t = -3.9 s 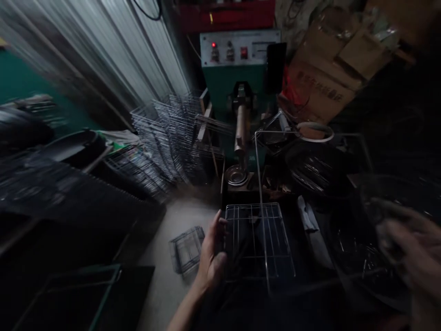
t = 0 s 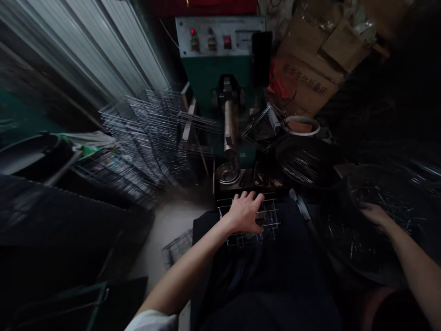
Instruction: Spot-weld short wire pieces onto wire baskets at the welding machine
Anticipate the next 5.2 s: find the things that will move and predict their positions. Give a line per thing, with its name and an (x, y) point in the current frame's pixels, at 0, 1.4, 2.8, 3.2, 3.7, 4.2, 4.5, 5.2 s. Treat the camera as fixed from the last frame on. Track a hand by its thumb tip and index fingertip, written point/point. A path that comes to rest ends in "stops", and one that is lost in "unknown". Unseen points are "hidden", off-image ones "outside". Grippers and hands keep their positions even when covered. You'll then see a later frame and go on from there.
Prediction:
wire basket: (249, 221) (216, 198) (219, 193) (218, 186) (218, 182) (218, 177) (219, 179) (250, 196)
bunch of short wire pieces: hidden (240, 195) (238, 186) (239, 178) (239, 174) (238, 173) (256, 178) (242, 201)
left hand: (261, 232)/(262, 200) (225, 209)/(223, 185) (222, 197)/(226, 174) (222, 188)/(223, 167) (221, 183)/(224, 163) (218, 180)/(223, 157) (202, 194)/(192, 169) (239, 212)/(231, 193)

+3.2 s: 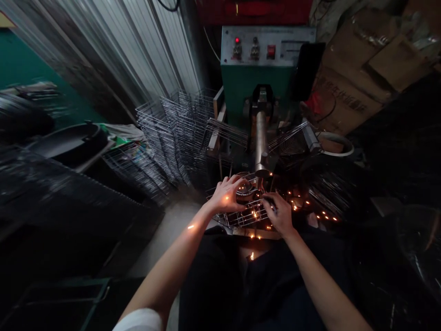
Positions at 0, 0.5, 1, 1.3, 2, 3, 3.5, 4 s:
wire basket: (240, 205) (240, 199) (240, 193) (239, 193) (277, 226) (278, 201) (271, 196) (269, 188)
bunch of short wire pieces: (266, 200) (265, 195) (264, 192) (283, 202) (270, 232) (264, 208) (263, 197) (266, 191)
left hand: (244, 207)/(248, 183) (243, 200)/(249, 178) (240, 195)/(248, 171) (220, 208)/(212, 178) (260, 239)/(252, 214) (265, 217)/(257, 198) unknown
right hand: (263, 199)/(261, 197) (263, 195)/(263, 198) (263, 193)/(263, 194) (281, 204)/(283, 202) (267, 233)/(264, 235) (270, 215)/(256, 209) (263, 199)/(261, 203) (263, 189)/(263, 193)

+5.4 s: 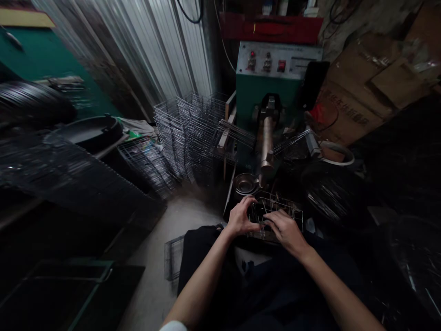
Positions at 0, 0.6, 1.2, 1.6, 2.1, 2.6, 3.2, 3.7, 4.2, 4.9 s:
wire basket: (275, 216) (281, 211) (279, 202) (275, 199) (268, 194) (264, 189) (264, 193) (263, 218) (277, 214) (280, 209)
bunch of short wire pieces: (267, 219) (266, 216) (265, 205) (263, 199) (267, 192) (267, 189) (285, 201) (262, 224) (281, 230) (265, 215)
left hand: (261, 226)/(257, 203) (265, 221)/(261, 201) (266, 213)/(259, 194) (264, 207)/(258, 188) (261, 195)/(256, 179) (257, 195)/(251, 174) (250, 213)/(242, 192) (248, 231)/(240, 197) (264, 225)/(260, 203) (265, 221)/(260, 201)
right hand: (268, 221)/(262, 219) (274, 221)/(262, 213) (269, 211)/(259, 204) (269, 204)/(258, 197) (267, 190)/(267, 193) (267, 188)/(265, 190) (279, 203)/(285, 205) (259, 227)/(257, 231) (271, 225)/(267, 227) (269, 220)/(258, 215)

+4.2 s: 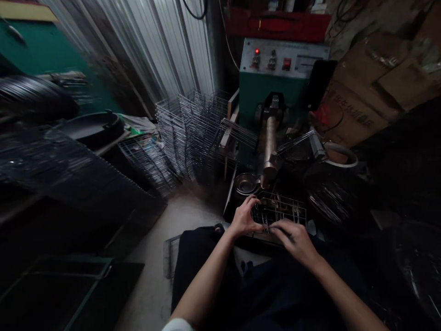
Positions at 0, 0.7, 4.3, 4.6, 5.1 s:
wire basket: (278, 216) (282, 212) (272, 190) (272, 193) (270, 211)
bunch of short wire pieces: (283, 233) (266, 217) hidden hidden hidden
bunch of short wire pieces: hidden hidden hidden (364, 278) (375, 286)
left hand: (265, 227)/(261, 204) (266, 223)/(261, 202) (263, 197)/(257, 179) (262, 205)/(253, 179) (257, 226)/(249, 195)
right hand: (272, 228)/(268, 230) (271, 222)/(259, 216) (344, 260)/(347, 261) (354, 270)/(355, 273) (363, 279)/(365, 277)

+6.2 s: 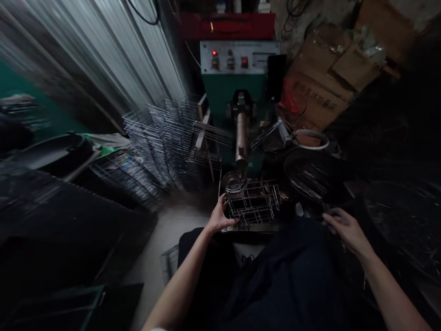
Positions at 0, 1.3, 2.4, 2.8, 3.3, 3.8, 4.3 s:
wire basket: (252, 202) (242, 202) (238, 190) (236, 184) (236, 184) (238, 183) (243, 211)
bunch of short wire pieces: (329, 214) (252, 203) (250, 187) (249, 177) (258, 180) (262, 198) (268, 218)
left hand: (239, 220)/(227, 193) (229, 223)/(218, 195) (227, 204)/(216, 183) (225, 197)/(214, 178) (227, 205)/(218, 184) (227, 205)/(217, 184) (221, 224)/(220, 193)
right hand: (324, 216)/(327, 216) (257, 208)/(245, 204) (246, 186)/(249, 187) (249, 179)/(246, 182) (259, 184)/(250, 183) (259, 199)/(261, 198) (267, 214)/(266, 215)

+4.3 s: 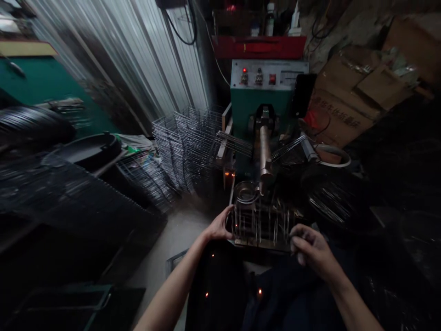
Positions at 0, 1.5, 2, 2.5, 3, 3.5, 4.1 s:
wire basket: (260, 225) (264, 204) (260, 195) (258, 196) (259, 235) (267, 218) (265, 212)
bunch of short wire pieces: (294, 239) (271, 205) (273, 191) (292, 211) (270, 237) (271, 220) (270, 212)
left hand: (237, 236)/(238, 203) (262, 208)/(251, 185) (259, 195)/(248, 169) (243, 219)/(233, 195) (257, 241)/(257, 202) (261, 227)/(257, 194) (261, 218)/(254, 187)
right hand: (295, 236)/(291, 236) (270, 205)/(269, 207) (273, 192)/(271, 193) (289, 214)/(295, 214) (268, 237)/(265, 241) (278, 226)/(264, 219) (275, 218)/(262, 212)

